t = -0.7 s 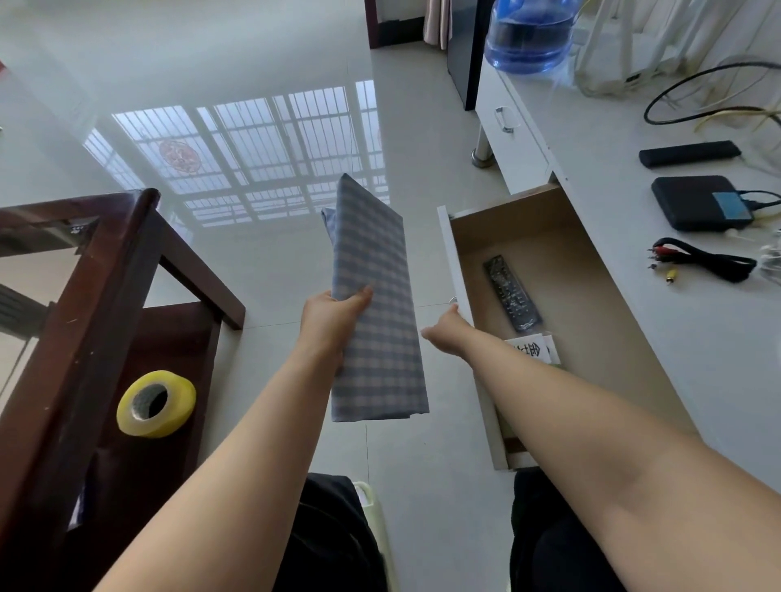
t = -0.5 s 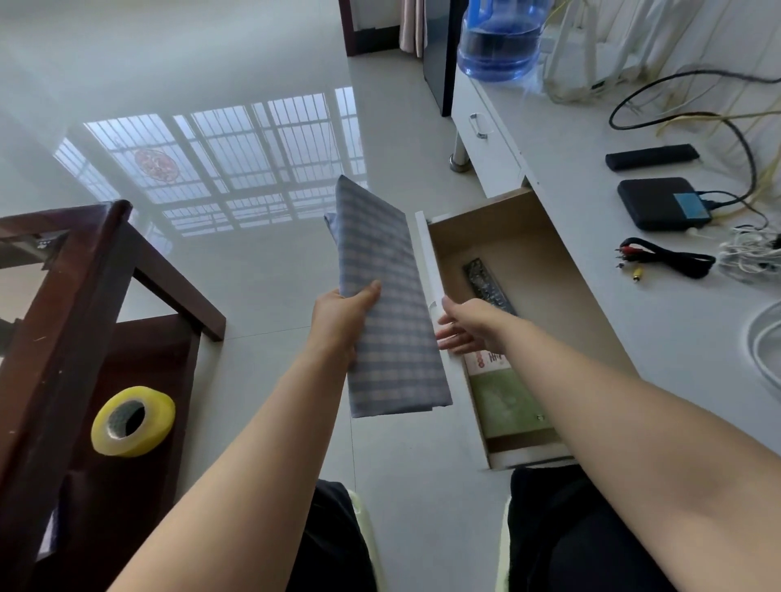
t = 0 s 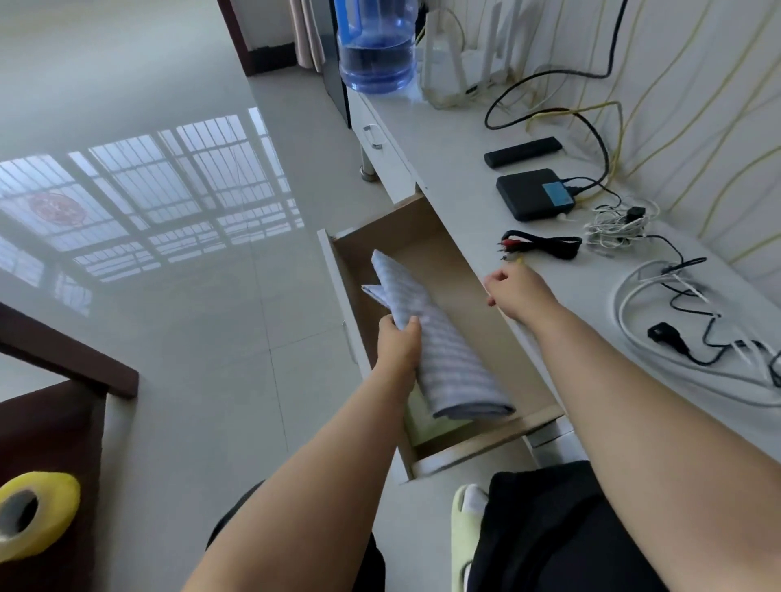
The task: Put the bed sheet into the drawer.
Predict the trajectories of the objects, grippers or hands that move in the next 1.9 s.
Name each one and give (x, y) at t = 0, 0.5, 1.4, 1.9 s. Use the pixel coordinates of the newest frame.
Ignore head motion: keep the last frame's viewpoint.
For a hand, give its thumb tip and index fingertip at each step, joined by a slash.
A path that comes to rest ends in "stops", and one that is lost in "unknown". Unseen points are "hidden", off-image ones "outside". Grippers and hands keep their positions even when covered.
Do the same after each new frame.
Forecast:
folded blue checkered bed sheet: (437, 342) (475, 327) (476, 334) (495, 331)
white-fronted wooden drawer: (427, 330) (428, 333) (424, 330) (448, 325)
left hand: (417, 317)/(408, 318) (380, 329)/(344, 323) (376, 328)/(370, 335) (412, 291)/(409, 300)
right hand: (490, 276)/(485, 289) (473, 287)/(490, 273) (473, 299)/(458, 287) (510, 288)/(494, 272)

